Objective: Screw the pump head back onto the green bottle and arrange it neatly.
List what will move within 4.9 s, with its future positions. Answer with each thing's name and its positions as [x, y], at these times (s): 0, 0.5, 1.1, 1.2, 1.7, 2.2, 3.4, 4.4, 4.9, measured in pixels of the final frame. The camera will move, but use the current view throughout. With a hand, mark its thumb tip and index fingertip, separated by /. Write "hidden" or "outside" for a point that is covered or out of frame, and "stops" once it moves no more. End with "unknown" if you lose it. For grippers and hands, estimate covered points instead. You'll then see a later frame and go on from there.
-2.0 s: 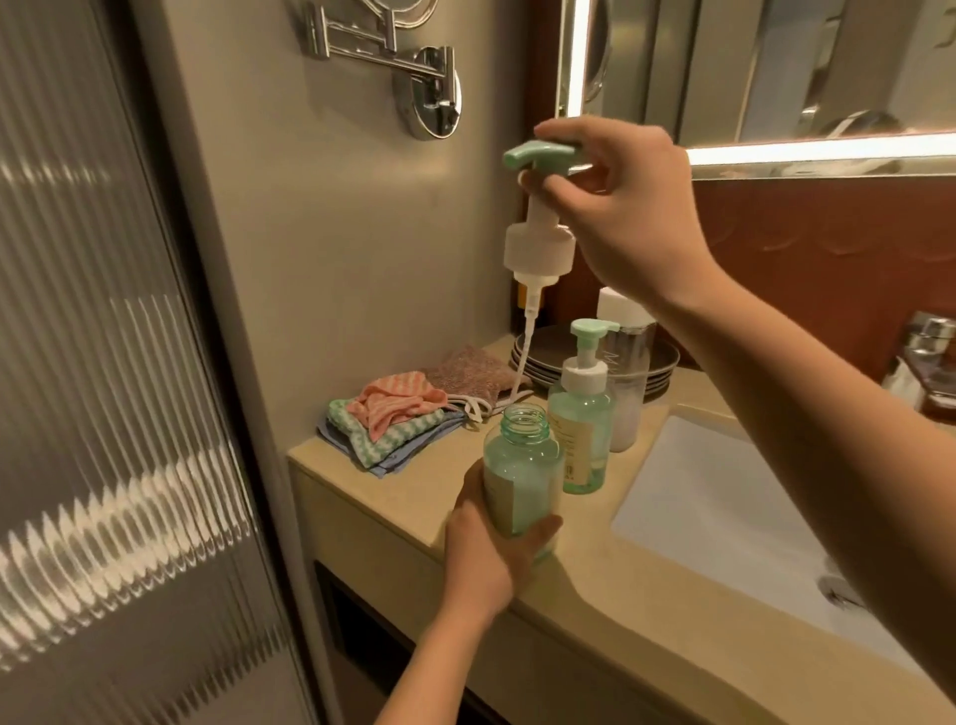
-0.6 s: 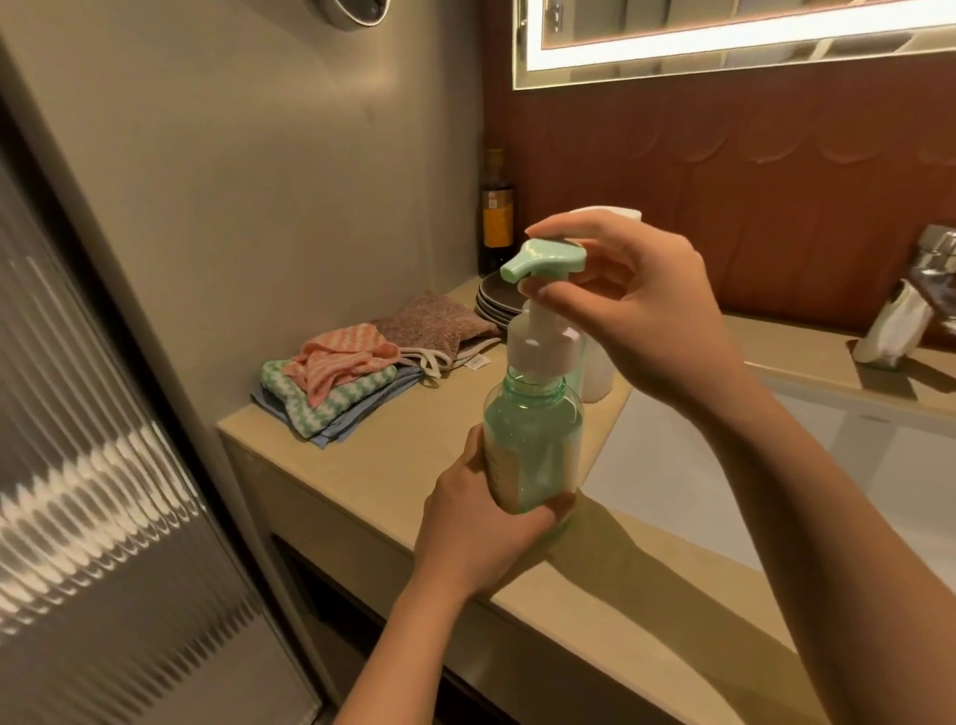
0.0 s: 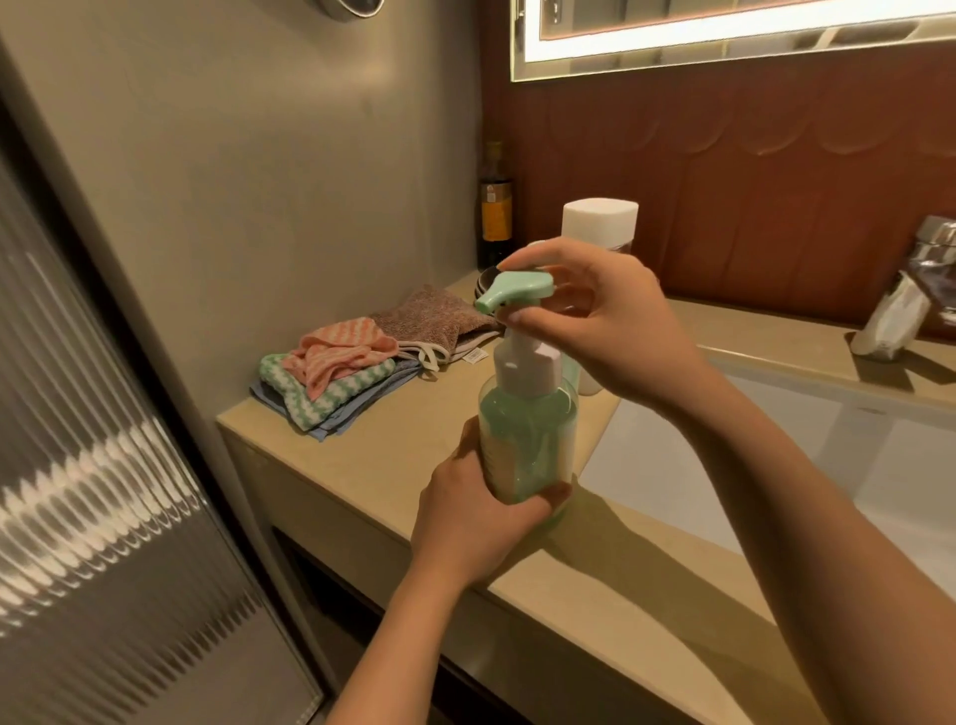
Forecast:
left hand: [569, 492]/[514, 452] [569, 493]/[507, 443] [569, 492]/[511, 445] [571, 493]/[508, 449] [572, 491]/[512, 426] [568, 491]/[511, 427] [565, 487]/[506, 442] [565, 488]/[508, 424] [566, 490]/[506, 420]
right hand: [494, 307]/[496, 262] [498, 382]/[490, 326] [508, 379]/[493, 308] [500, 387]/[493, 316] [521, 373]/[489, 325] [529, 379]/[501, 326] [513, 382]/[501, 322] [524, 385]/[500, 335] [540, 372]/[505, 314]

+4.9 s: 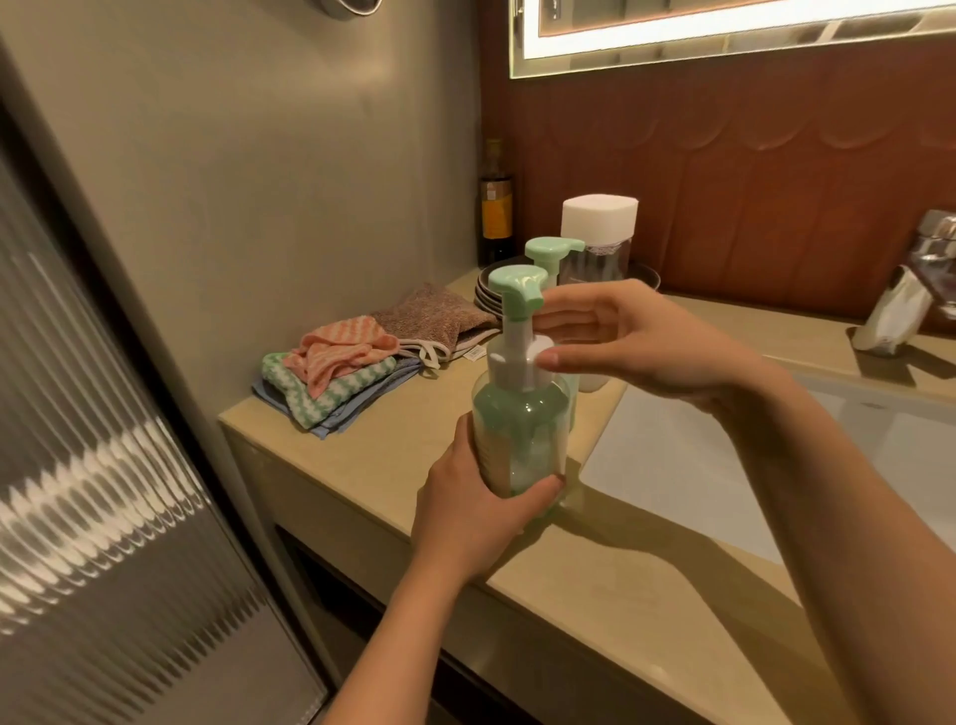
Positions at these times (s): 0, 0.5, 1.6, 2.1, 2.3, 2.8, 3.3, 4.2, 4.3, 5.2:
green translucent bottle: [520, 433] [520, 431] [519, 432] [517, 435] [518, 433] [517, 431] [516, 427] [471, 367] [470, 364] [488, 372]
green pump head: [518, 321] [523, 322] [520, 321] [521, 322] [517, 322] [517, 322] [515, 321] [465, 280] [466, 277] [481, 273]
green pump bottle with label: [565, 378] [565, 378] [565, 378] [565, 378] [565, 378] [565, 378] [565, 378] [546, 363] [545, 361] [562, 368]
left hand: [566, 486]/[506, 416] [563, 485]/[505, 426] [567, 485]/[508, 419] [564, 485]/[511, 422] [564, 484]/[506, 422] [565, 483]/[506, 426] [558, 479]/[506, 417] [503, 394]/[434, 357] [504, 391]/[437, 356] [729, 466]/[688, 415]
right hand: [539, 367]/[504, 310] [515, 365]/[487, 330] [499, 369]/[479, 320] [468, 374]/[478, 298] [516, 378]/[491, 316] [510, 393]/[486, 339] [498, 382]/[487, 322] [528, 360]/[570, 302] [525, 361]/[568, 301] [763, 382]/[732, 403]

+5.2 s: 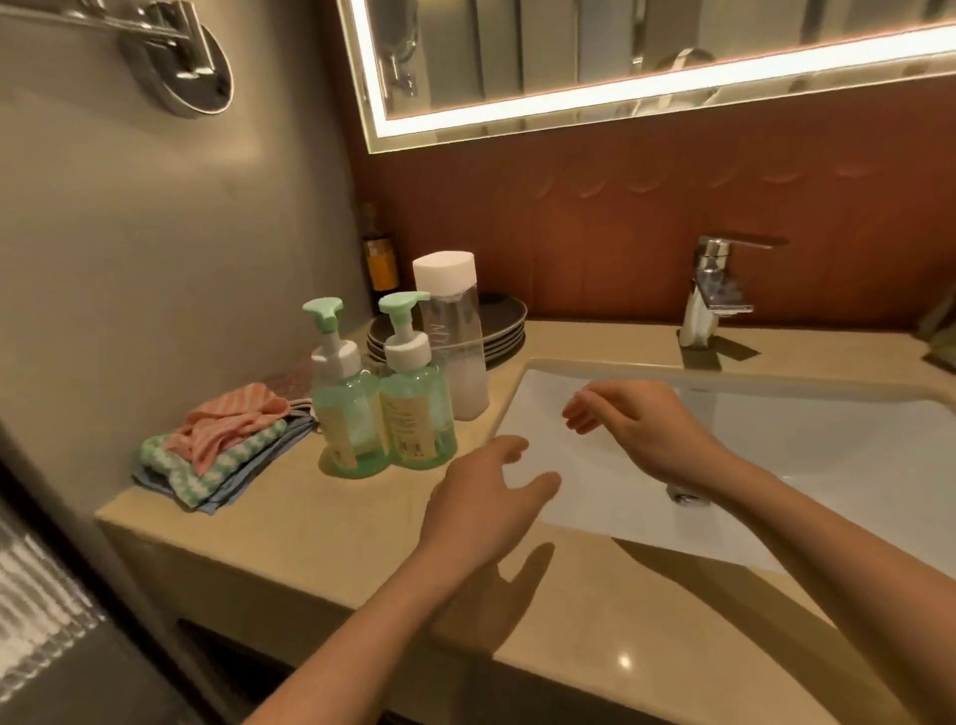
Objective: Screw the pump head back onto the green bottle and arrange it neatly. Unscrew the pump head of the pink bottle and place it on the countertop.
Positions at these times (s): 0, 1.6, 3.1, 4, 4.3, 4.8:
left hand: [555, 464]/[529, 427] outside outside outside outside outside
right hand: [573, 391]/[557, 411] outside outside outside outside outside

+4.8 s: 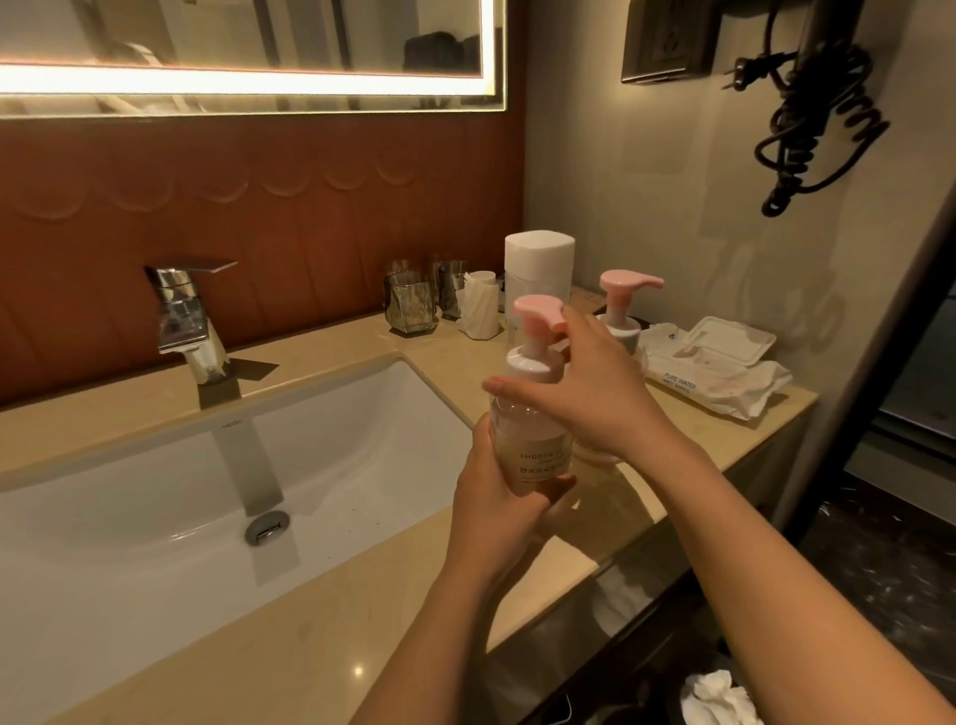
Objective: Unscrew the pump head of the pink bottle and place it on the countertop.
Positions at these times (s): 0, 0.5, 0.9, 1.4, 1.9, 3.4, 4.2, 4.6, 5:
pink pump head: [536, 339] [533, 337] [529, 335] [530, 335] [550, 271] [735, 408] [641, 419] stops
pink translucent bottle: [630, 366] [630, 366] [630, 366] [630, 366] [630, 366] [630, 366] [630, 366] [630, 366] [593, 389]
left hand: [577, 477]/[521, 403] [575, 475]/[520, 404] [574, 475]/[516, 402] [573, 475]/[514, 404] [582, 473]/[516, 403] [573, 478]/[512, 408] [578, 479]/[519, 406] [581, 474]/[517, 402] [572, 475]/[489, 403]
right hand: [483, 374]/[533, 301] [485, 368]/[541, 301] [480, 373]/[523, 294] [490, 366]/[538, 289] [519, 296]/[565, 209] [708, 385]/[776, 372] [671, 341]/[674, 341] [651, 303]/[647, 296] [584, 330]/[615, 290]

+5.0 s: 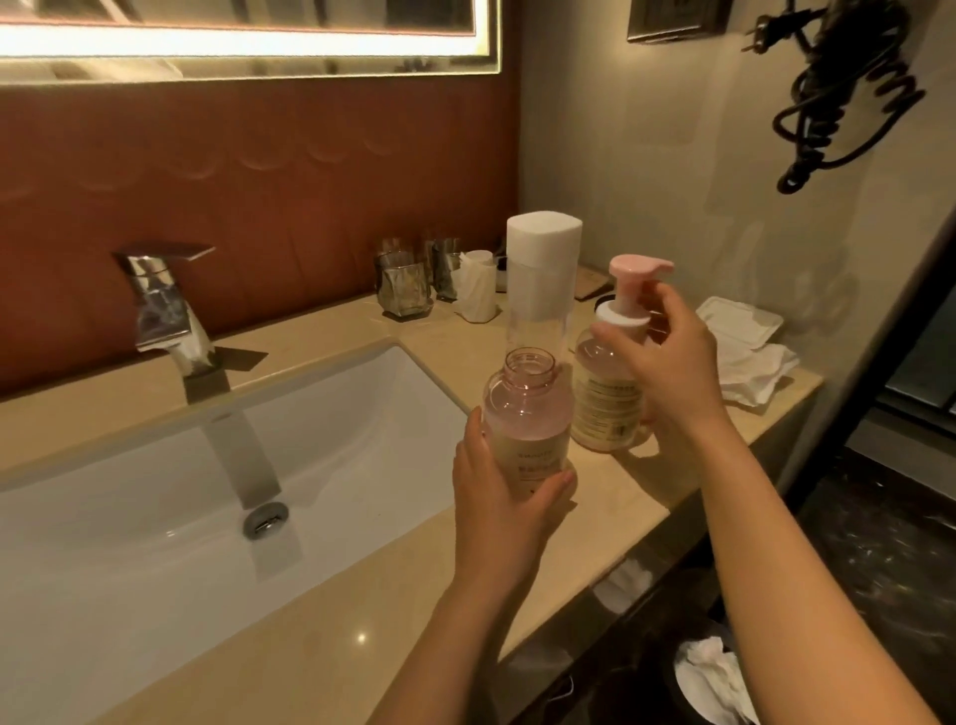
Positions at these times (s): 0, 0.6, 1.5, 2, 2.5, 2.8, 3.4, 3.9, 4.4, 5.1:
pink translucent bottle: [609, 392] [632, 446] [503, 489] [507, 486] [508, 489] [506, 493] [510, 493] [508, 490] stops
pink pump head: [627, 294] [640, 330] [515, 388] [510, 390] [508, 386] [506, 381] [509, 387] stops
left hand: [582, 473]/[493, 398] [558, 450]/[473, 401] [569, 514]/[484, 421] [571, 515]/[481, 422] [571, 519]/[489, 435] [571, 516]/[494, 439] [577, 519]/[482, 422] [576, 517]/[484, 426] stops
right hand: [593, 321]/[626, 276] [605, 375]/[628, 325] [453, 438]/[527, 360] [450, 442]/[496, 351] [452, 441]/[512, 336] [447, 443]/[496, 347] [466, 446]/[514, 346] [480, 444]/[510, 351] [479, 439]/[513, 345] [442, 444]/[500, 285]

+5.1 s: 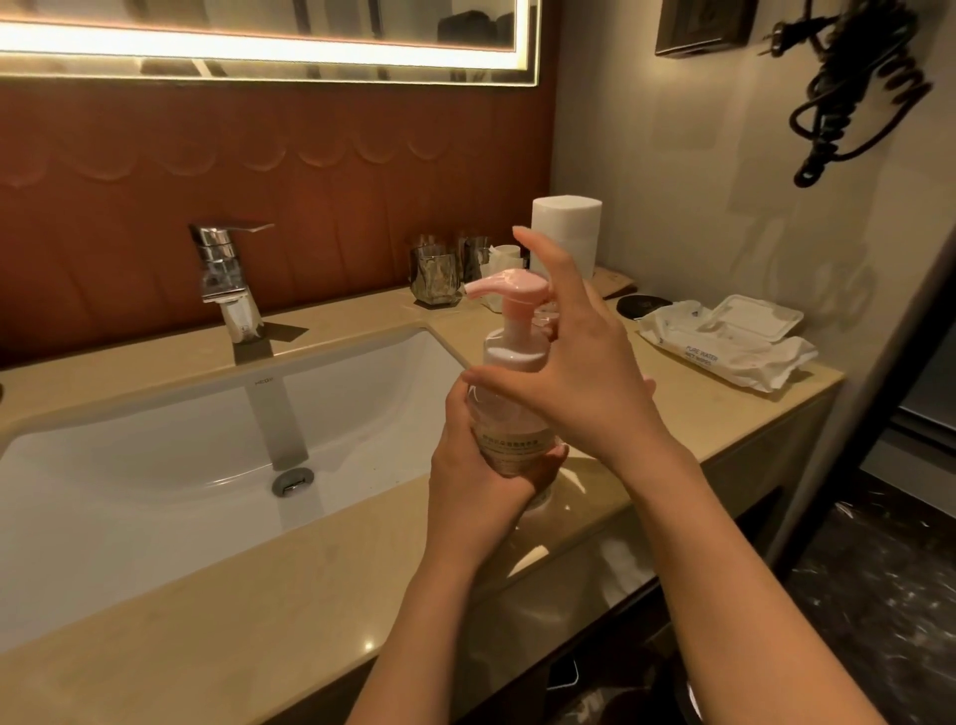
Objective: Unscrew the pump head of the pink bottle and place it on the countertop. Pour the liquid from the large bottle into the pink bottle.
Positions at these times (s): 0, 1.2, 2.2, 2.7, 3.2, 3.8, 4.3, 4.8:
pink pump head: [638, 372] [638, 372] [638, 372] [638, 372] [620, 361] [629, 356] [639, 370] [639, 370]
pink translucent bottle: [514, 423] [493, 404] [510, 404] stops
pink pump head: [517, 317] [755, 317] [680, 344] [665, 367] [665, 367] [665, 367] [665, 367] hidden
left hand: [575, 451]/[495, 368] [559, 445]/[464, 358] [567, 449]/[492, 357] stops
right hand: [460, 365]/[518, 228] [725, 296]/[757, 282] [653, 351]/[691, 330] [652, 326]/[665, 308] [610, 366]/[611, 335] [622, 347]/[632, 319] [554, 278]/[594, 242] [538, 305]/[564, 265]

